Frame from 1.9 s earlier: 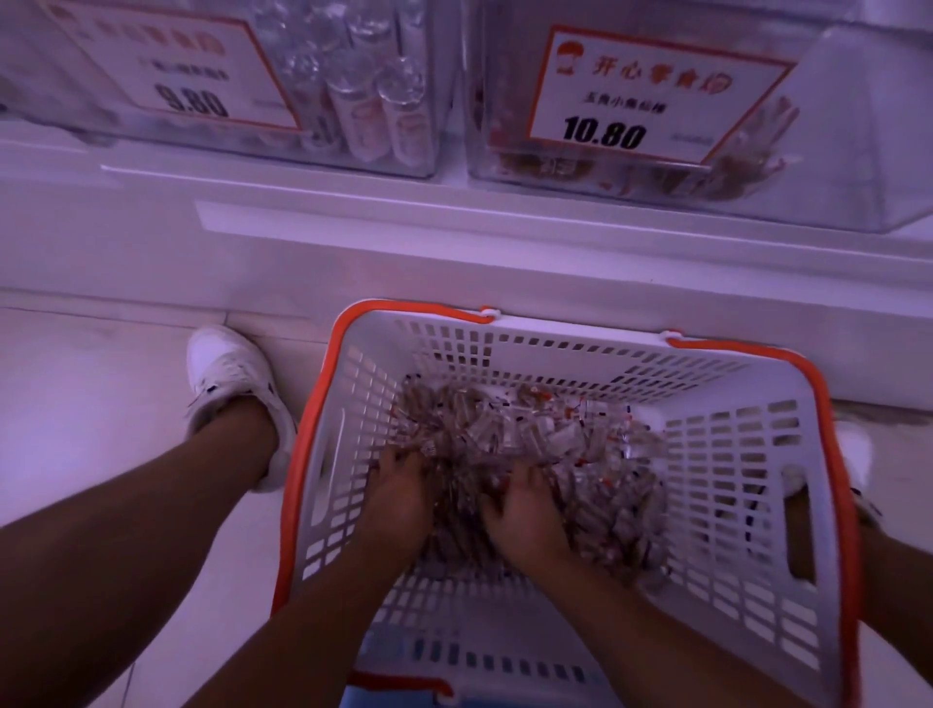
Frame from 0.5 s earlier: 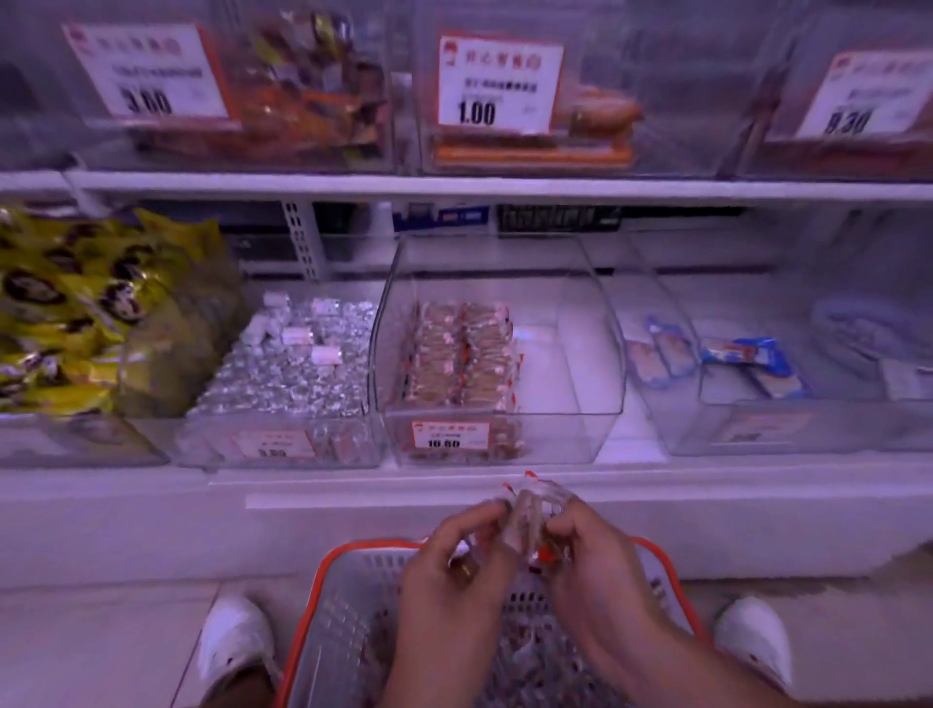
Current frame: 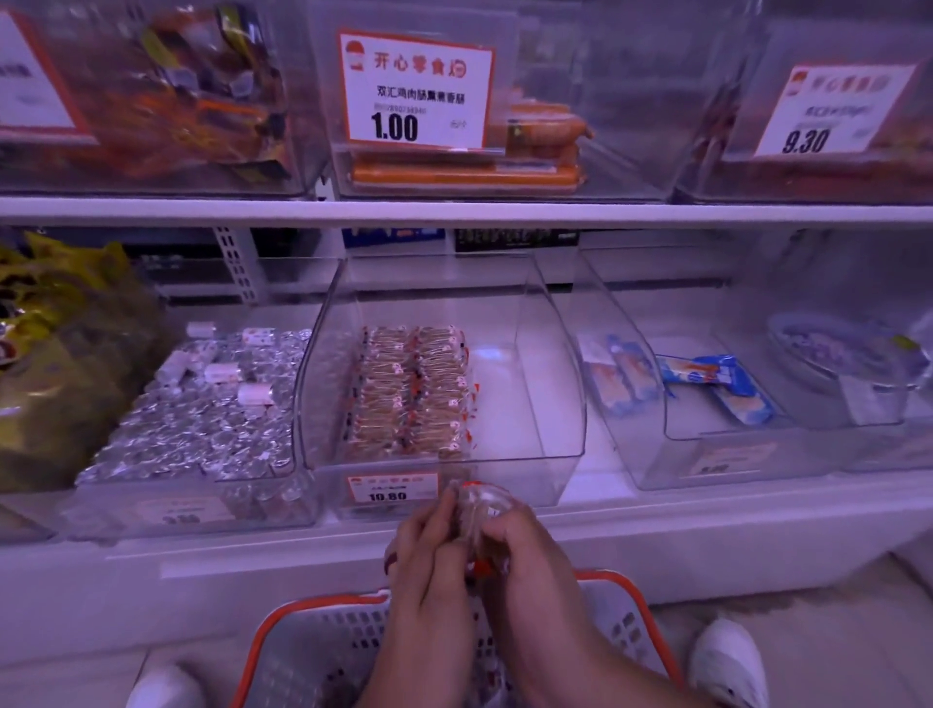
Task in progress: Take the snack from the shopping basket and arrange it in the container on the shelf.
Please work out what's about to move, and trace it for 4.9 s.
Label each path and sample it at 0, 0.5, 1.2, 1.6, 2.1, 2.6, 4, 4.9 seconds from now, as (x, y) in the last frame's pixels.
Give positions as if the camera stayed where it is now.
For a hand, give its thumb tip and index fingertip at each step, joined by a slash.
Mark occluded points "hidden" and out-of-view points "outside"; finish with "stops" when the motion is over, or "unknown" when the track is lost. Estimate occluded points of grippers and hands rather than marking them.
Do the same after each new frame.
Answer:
bunch of clear-wrapped brown snacks: (487, 550) (524, 431) (506, 321) (506, 338) (509, 344) stops

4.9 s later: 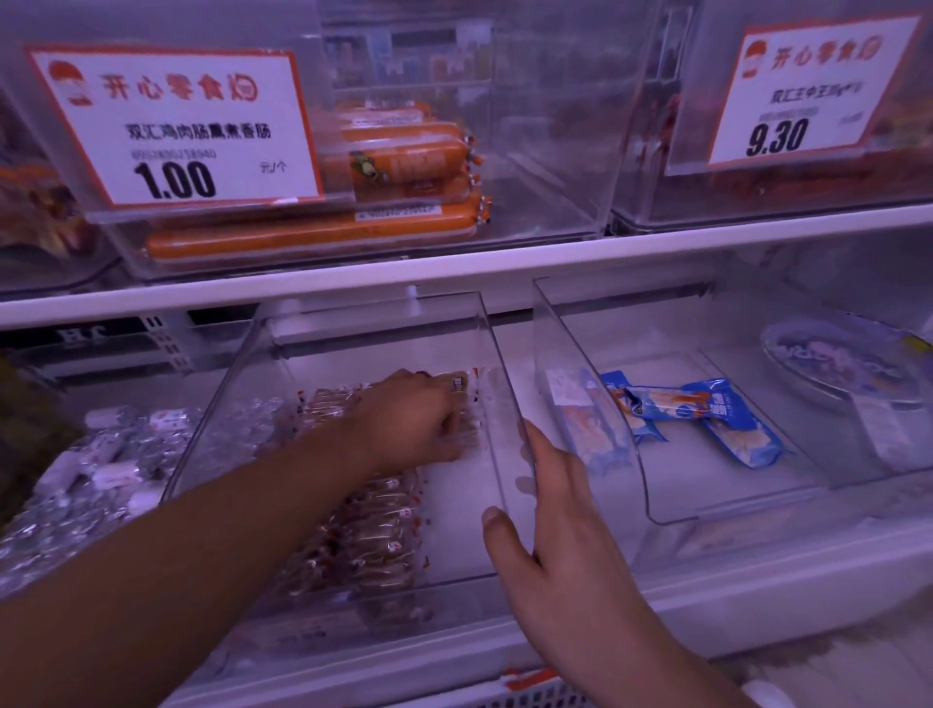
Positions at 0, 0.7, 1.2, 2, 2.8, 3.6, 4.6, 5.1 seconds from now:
bunch of clear-wrapped brown snacks: hidden hidden hidden hidden hidden outside outside (367, 649)
left hand: (462, 449)/(449, 429) (441, 397)/(440, 387) (456, 371)/(461, 367) outside outside outside outside/(370, 695) unknown
right hand: (485, 507)/(514, 410) (484, 514)/(513, 410) (493, 519)/(522, 422) outside outside outside/(439, 687) outside unknown

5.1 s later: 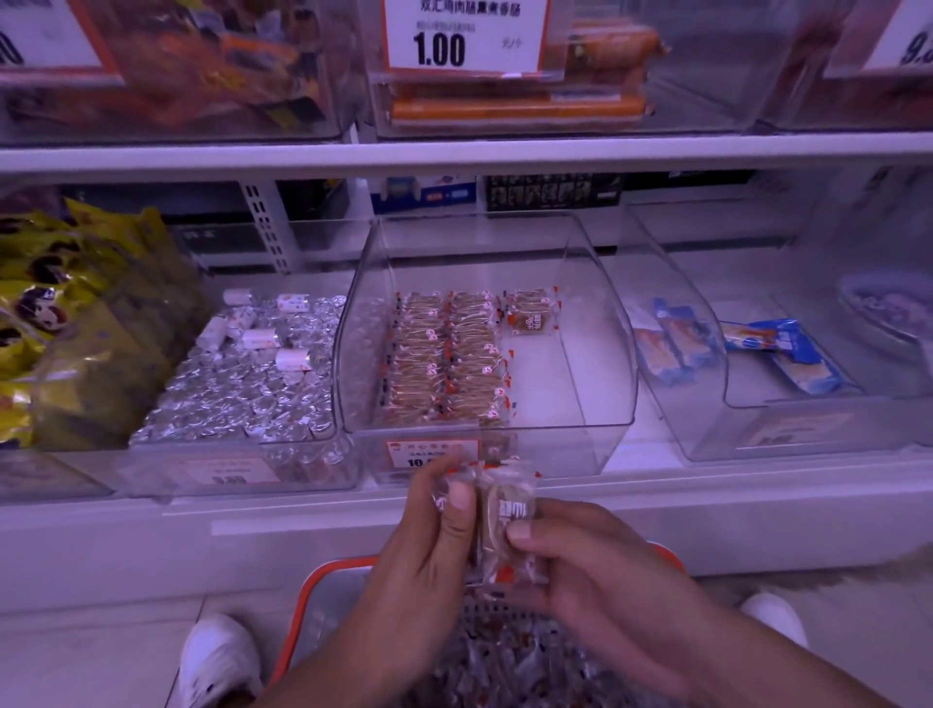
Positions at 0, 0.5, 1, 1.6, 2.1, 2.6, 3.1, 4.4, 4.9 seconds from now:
bunch of clear-wrapped brown snacks: (516, 440) (531, 330) (548, 327) (545, 336) (549, 329) (538, 339) stops
bunch of clear-wrapped brown snacks: hidden hidden hidden hidden hidden hidden hidden outside (533, 680)

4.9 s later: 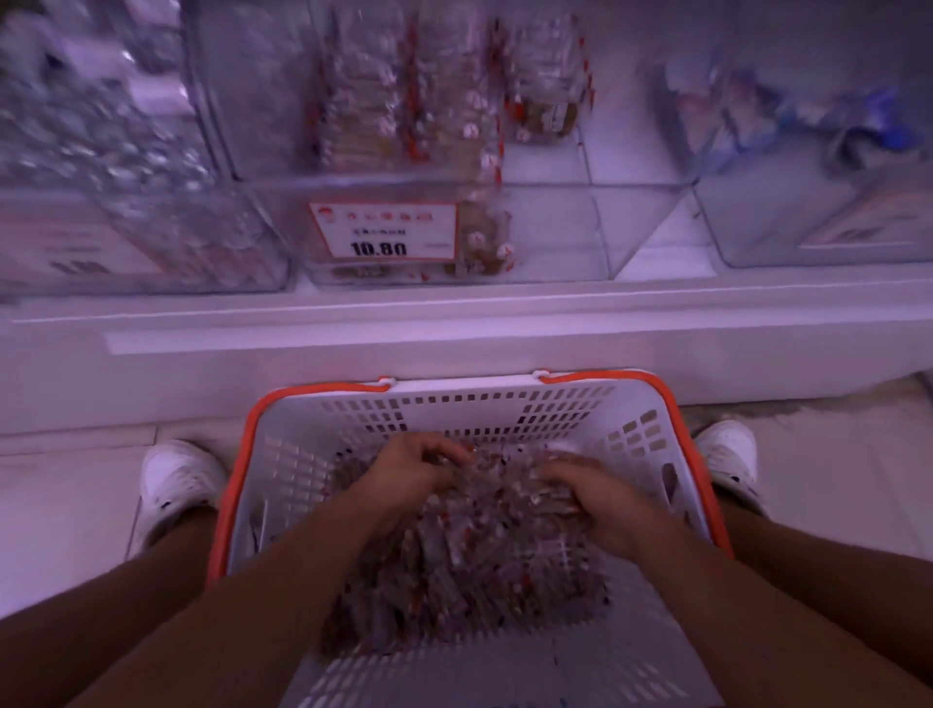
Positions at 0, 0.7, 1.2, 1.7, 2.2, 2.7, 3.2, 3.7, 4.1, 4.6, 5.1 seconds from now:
bunch of clear-wrapped brown snacks: (503, 493) (501, 458) (500, 402) (491, 384) (498, 402) (489, 396) (502, 401) (503, 373) (501, 409) (495, 374) (504, 385)
left hand: (450, 483)/(470, 466) (413, 412)/(481, 386) (449, 316)/(487, 321) (461, 363)/(482, 318) (481, 356)/(491, 318) (428, 351)/(440, 308) (483, 335)/(489, 325) (447, 322)/(452, 318) (458, 341)/(450, 328) (470, 365)/(460, 314) (508, 357)/(515, 323)
right hand: (534, 475)/(523, 473) (502, 447)/(454, 395) (465, 386)/(466, 342) (468, 391)/(483, 336) (478, 384)/(489, 326) (490, 355)/(494, 314) (469, 380)/(491, 322) (515, 379)/(503, 301) (498, 415)/(478, 335) (532, 356)/(529, 291) (520, 354)/(515, 296)

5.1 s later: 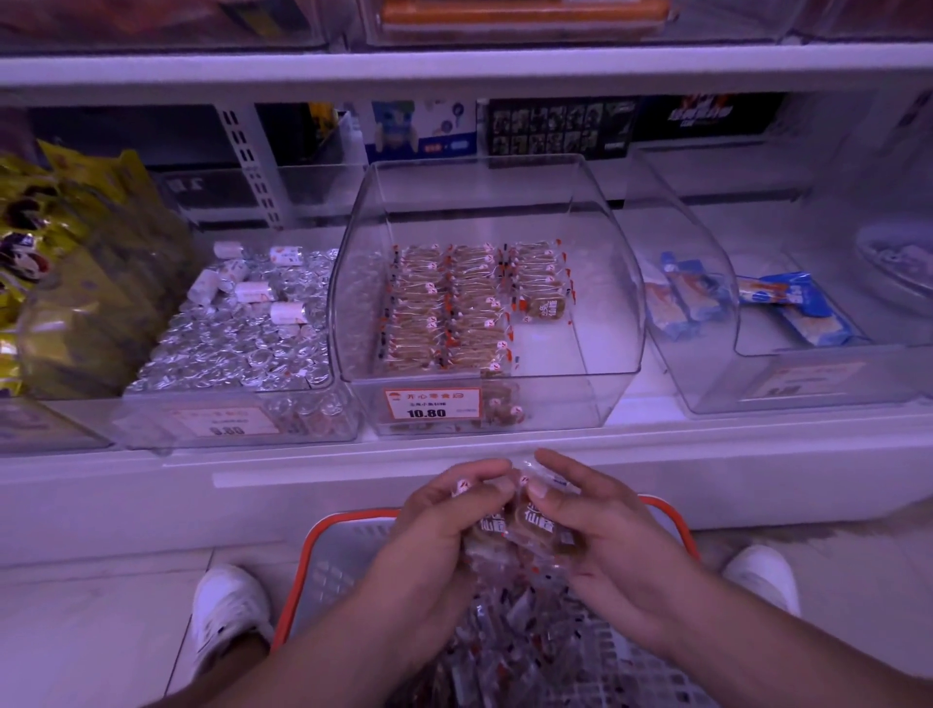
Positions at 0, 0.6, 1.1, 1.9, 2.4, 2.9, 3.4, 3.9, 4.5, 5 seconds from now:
bunch of clear-wrapped brown snacks: (518, 518) (542, 512) (531, 526) (480, 491) (463, 483) (490, 467) (517, 423) (552, 378) (545, 307) (546, 327)
left hand: (518, 498)/(523, 471) (529, 484)/(545, 482) (534, 491)/(545, 468) (413, 412)/(451, 416) (514, 460)/(495, 431) (501, 442)/(471, 395) (514, 519)/(517, 300) (569, 456)/(626, 238) (555, 340)/(571, 272) (555, 358)/(561, 276)
right hand: (527, 495)/(525, 446) (547, 453)/(549, 419) (511, 475)/(528, 415) (483, 478)/(459, 460) (454, 548)/(462, 419) (474, 517)/(495, 393) (518, 477)/(536, 296) (562, 459)/(643, 224) (665, 302)/(706, 226) (678, 312)/(696, 251)

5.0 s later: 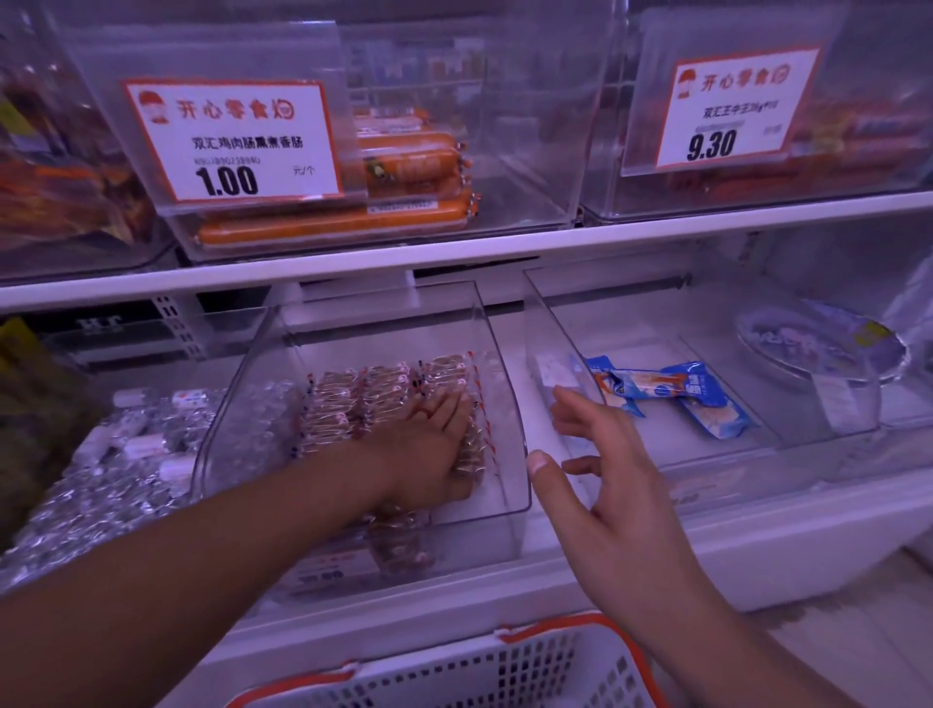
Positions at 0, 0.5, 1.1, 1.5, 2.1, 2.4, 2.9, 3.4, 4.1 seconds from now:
left hand: (469, 480)/(469, 393) (481, 464)/(476, 397) (453, 448)/(449, 383) outside outside outside outside outside outside
right hand: (541, 458)/(556, 390) (539, 468)/(550, 394) (575, 492)/(557, 454) outside outside outside outside outside outside

